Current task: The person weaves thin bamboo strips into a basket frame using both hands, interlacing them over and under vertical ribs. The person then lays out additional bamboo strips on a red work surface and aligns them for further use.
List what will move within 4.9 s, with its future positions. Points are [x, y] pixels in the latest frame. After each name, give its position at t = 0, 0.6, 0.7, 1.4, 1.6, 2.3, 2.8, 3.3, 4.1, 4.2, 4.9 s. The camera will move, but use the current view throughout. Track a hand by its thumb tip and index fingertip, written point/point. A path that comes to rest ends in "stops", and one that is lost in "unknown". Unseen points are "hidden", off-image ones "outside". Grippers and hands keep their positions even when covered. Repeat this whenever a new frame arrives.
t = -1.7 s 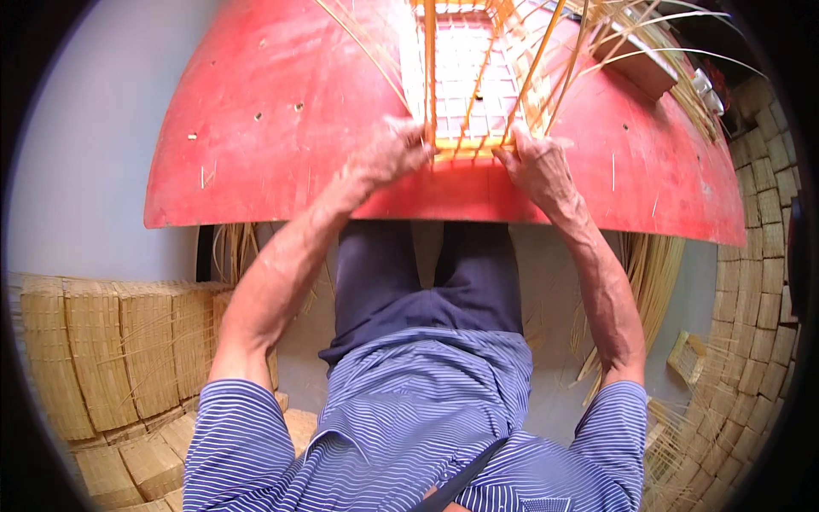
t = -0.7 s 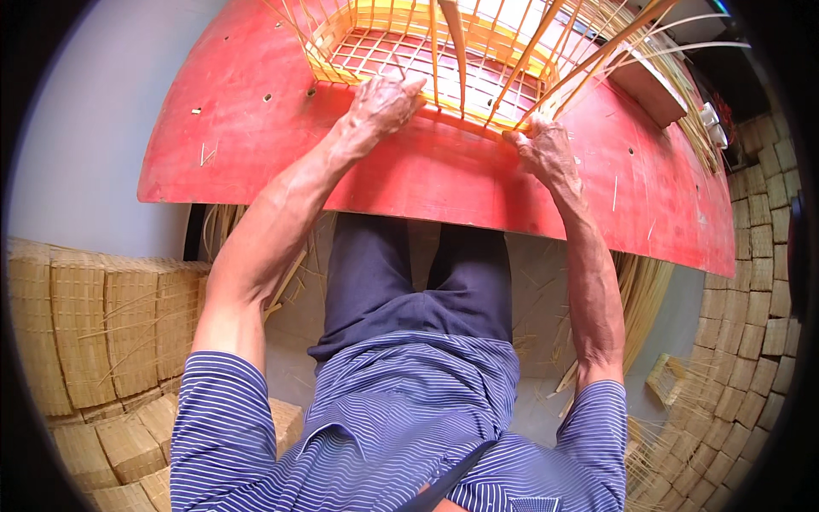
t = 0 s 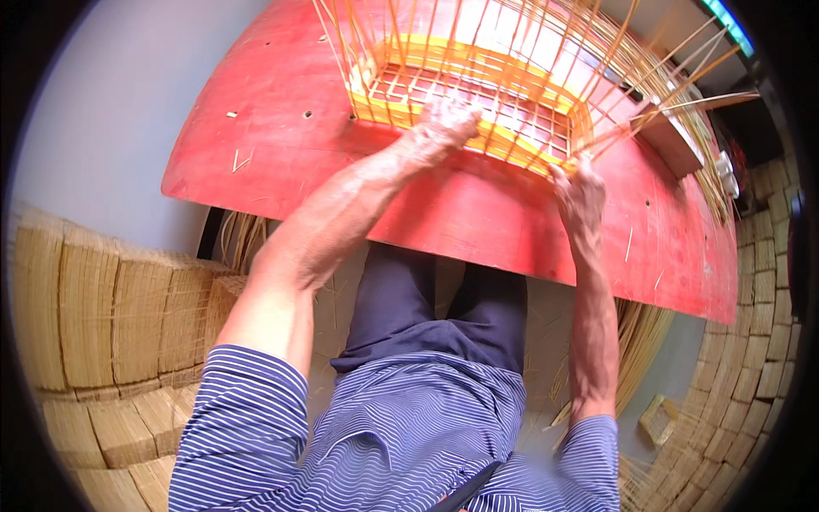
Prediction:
woven bamboo basket frame: [471, 108] [486, 120] [489, 114] [493, 109] [493, 109] [494, 106] [501, 104] [498, 106] [542, 127] [548, 129] [544, 137]
left hand: [476, 132]/[475, 118] [368, 128]/[361, 101] [377, 127]/[372, 100] [414, 140]/[405, 140] [414, 140]/[405, 140] [403, 144]/[401, 140] [396, 143]/[400, 137] [399, 146]/[404, 139] [464, 147]/[475, 117] [477, 158]/[489, 139] [486, 170]/[483, 162]
right hand: [554, 165]/[569, 159] [468, 172]/[478, 156] [451, 159]/[468, 140] [468, 146]/[477, 155] [470, 144]/[478, 154] [443, 148]/[453, 146] [406, 138]/[423, 142] [425, 144]/[424, 144] [541, 208]/[556, 188] [545, 205]/[559, 195] [549, 206]/[559, 214]

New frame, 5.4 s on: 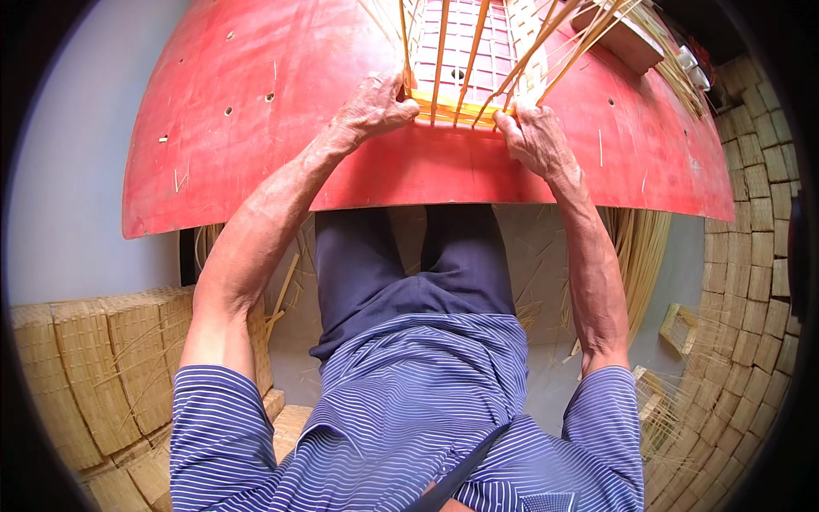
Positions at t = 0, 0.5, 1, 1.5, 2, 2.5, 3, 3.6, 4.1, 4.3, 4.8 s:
woven bamboo basket frame: [468, 54] [471, 52] [470, 57] [463, 43] [466, 62] [457, 79] [490, 96] [690, 263] [643, 347] stops
left hand: [413, 105]/[410, 93] [424, 108]/[419, 95] [421, 107]/[412, 101] [425, 107]/[417, 97] [396, 135]/[400, 110] [367, 116]/[373, 101] [353, 75]/[392, 71] [701, 239]/[687, 226] [577, 209]/[579, 191] [498, 147]/[495, 140] [289, 172]/[279, 197]
right hand: [497, 119]/[511, 121] [502, 99]/[512, 113] [501, 119]/[515, 120] [500, 122]/[512, 112] [486, 158]/[503, 148] [501, 171]/[509, 165] [525, 253]/[562, 259] [649, 374]/[656, 380] [584, 344]/[587, 348] [572, 323]/[574, 330] [641, 185]/[650, 179]

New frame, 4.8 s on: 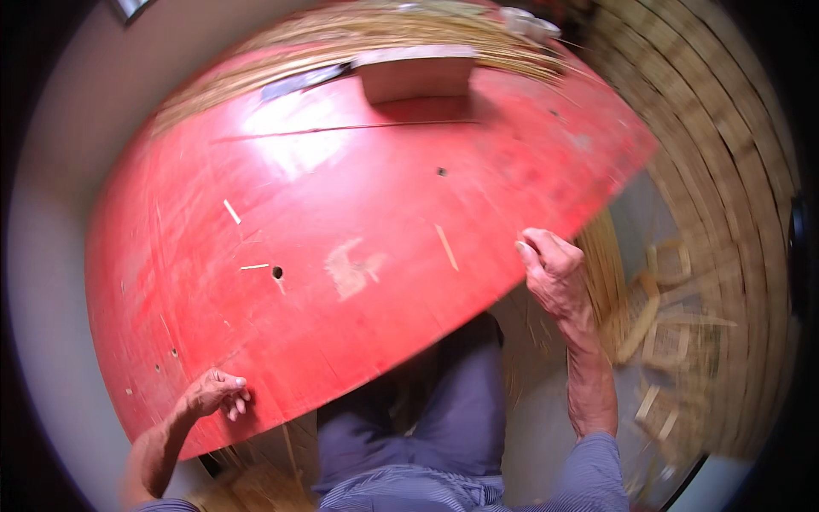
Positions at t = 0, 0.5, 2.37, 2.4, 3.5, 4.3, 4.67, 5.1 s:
large bunch of bamboo strips: hidden hidden [313, 98] [310, 100] [295, 99] [351, 264] stops
left hand: [241, 377]/[245, 396] [259, 380]/[257, 408] [272, 389]/[267, 415] [272, 389]/[267, 415] [271, 386]/[266, 411] [271, 385]/[266, 409] [276, 387]/[270, 413] [277, 391]/[272, 416]
right hand: [523, 248]/[529, 237] [446, 223]/[456, 221] [339, 62]/[347, 55] [337, 66]/[344, 58] [306, 23]/[299, 20] [314, 78]/[319, 71] [311, 79]/[315, 76] [305, 82]/[310, 79]

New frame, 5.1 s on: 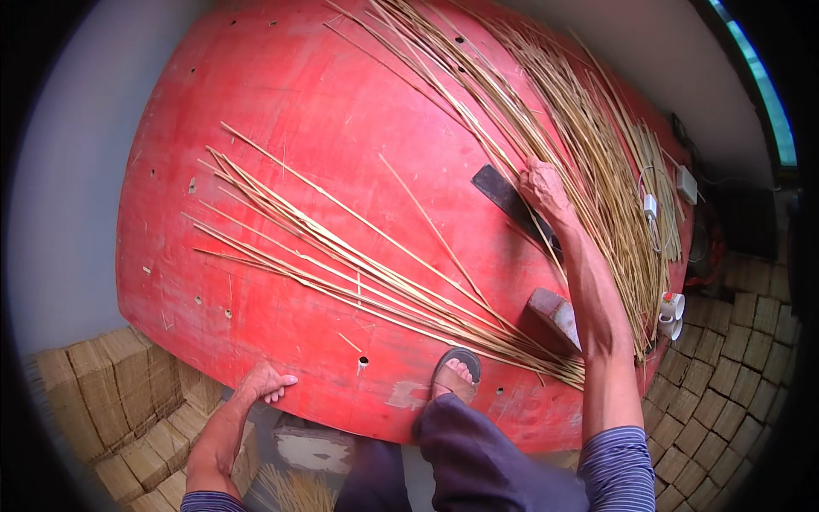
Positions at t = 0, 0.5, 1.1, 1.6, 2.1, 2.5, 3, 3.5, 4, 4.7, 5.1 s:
reddish brick: [554, 319] [554, 319] [554, 319] [554, 319] [554, 319] [554, 319] [554, 319] [561, 306] [588, 280] [599, 301] [599, 301]
large bunch of bamboo strips: [386, 282] [386, 282] [386, 282] [386, 282] [386, 282] [386, 282] [386, 282] [386, 282] [386, 282] [430, 210] [451, 231]
small bunch of bamboo strips: [484, 133] [485, 126] [532, 125] [454, 306] [469, 322] [475, 340] [450, 295] hidden hidden hidden hidden
left hand: [294, 379]/[281, 394] [295, 381]/[281, 395] [294, 378]/[281, 392] [289, 375]/[275, 391] [288, 373]/[274, 389] [287, 373]/[274, 389] [287, 373]/[274, 389] [291, 375]/[277, 390] [294, 377]/[281, 391] [436, 239]/[438, 243] [430, 317]/[433, 314]
right hand: [522, 173]/[527, 173] [524, 170]/[523, 168] [589, 190]/[586, 183] [487, 321]/[488, 315] [507, 338]/[508, 335] [511, 357]/[515, 350] [476, 355]/[494, 316] [564, 324]/[583, 293] [583, 299]/[606, 269] [532, 301]/[537, 292] [546, 292]/[547, 294]

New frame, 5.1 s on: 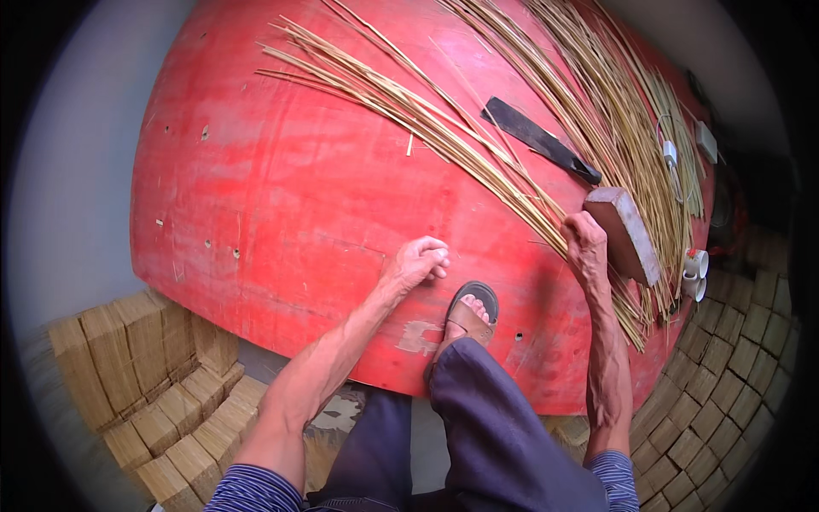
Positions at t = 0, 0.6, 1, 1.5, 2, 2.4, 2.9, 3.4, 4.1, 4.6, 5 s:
handful of thin bamboo strips: hidden [411, 195] [402, 212] [405, 224] [408, 248] [410, 246] [411, 243] stops
left hand: [444, 248]/[447, 248] [477, 227]/[482, 230] [462, 231]/[468, 232] [466, 236]/[471, 232] [480, 267]/[482, 263] [478, 266]/[481, 259] [474, 258]/[478, 252] [475, 262]/[478, 255] [477, 262]/[481, 256] stops
right hand: [566, 226]/[568, 227] [541, 236]/[546, 235] [546, 204]/[547, 206] [530, 226]/[535, 226] [541, 206]/[544, 209] [543, 205]/[545, 207] [511, 235]/[515, 232] [529, 195]/[528, 195] [540, 181]/[541, 180] [545, 181]/[552, 186] [546, 180]/[553, 182]

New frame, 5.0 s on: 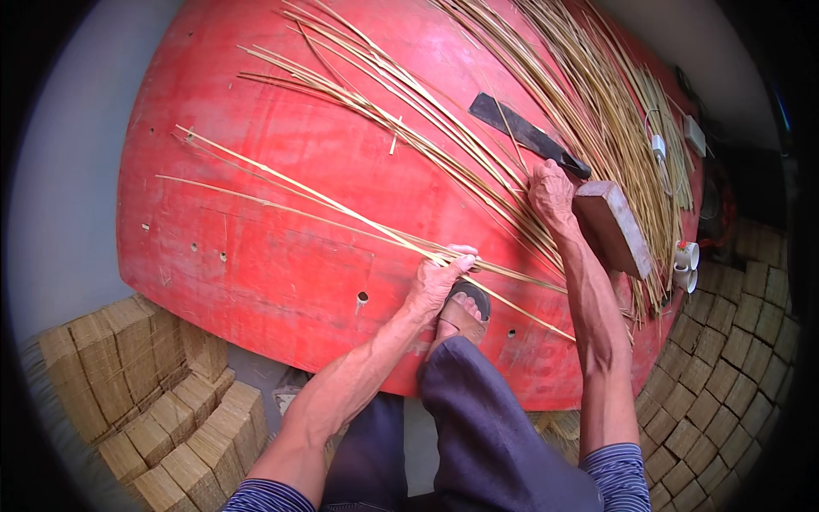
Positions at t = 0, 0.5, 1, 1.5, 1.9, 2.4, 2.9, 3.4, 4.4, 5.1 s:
left hand: [471, 258]/[473, 253] [471, 255]/[473, 244] [467, 253]/[466, 236] [459, 247]/[464, 233] [456, 249]/[464, 245] [458, 254]/[464, 250] [465, 260]/[472, 256] stops
right hand: [532, 174]/[539, 176] [520, 198]/[516, 196] [497, 246]/[497, 253] [497, 244]/[497, 253] [495, 228]/[503, 226] [542, 186]/[545, 190] [513, 207]/[516, 209] [521, 190]/[524, 189] [493, 177]/[497, 178] [507, 180]/[509, 181]

